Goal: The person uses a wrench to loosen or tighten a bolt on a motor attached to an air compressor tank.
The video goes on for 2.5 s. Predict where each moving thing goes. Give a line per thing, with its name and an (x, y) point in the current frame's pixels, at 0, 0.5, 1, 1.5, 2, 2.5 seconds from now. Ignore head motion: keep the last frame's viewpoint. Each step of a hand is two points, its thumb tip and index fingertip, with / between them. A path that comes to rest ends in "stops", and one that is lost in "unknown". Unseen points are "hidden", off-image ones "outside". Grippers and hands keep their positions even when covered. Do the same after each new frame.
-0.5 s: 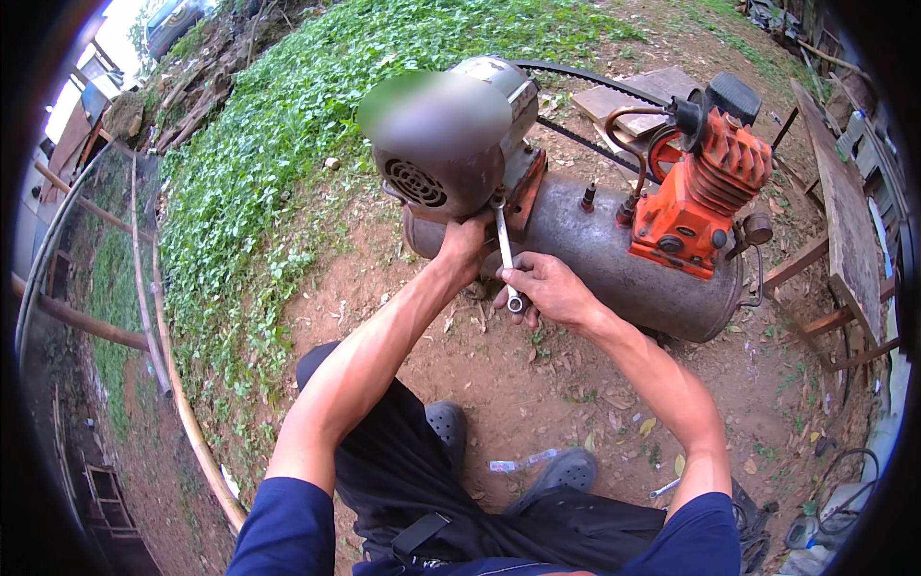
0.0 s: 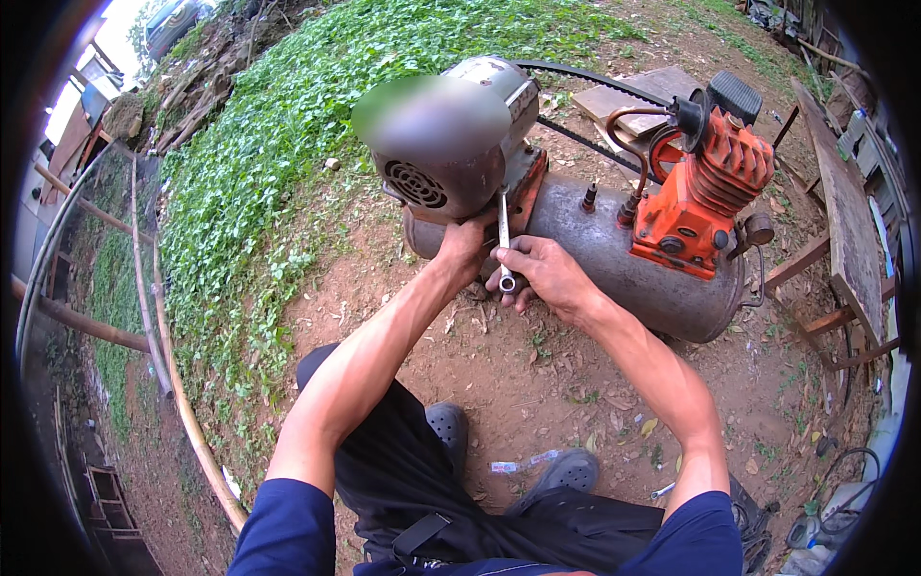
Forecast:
silver combination wrench: (505, 240) (501, 242) (508, 235) (544, 222) (550, 171) (562, 145)
right hand: (500, 249)/(496, 262) (496, 254)/(493, 267) (504, 243)/(500, 260) (542, 239)/(544, 238) (575, 161)/(581, 151) (589, 126)/(590, 115)

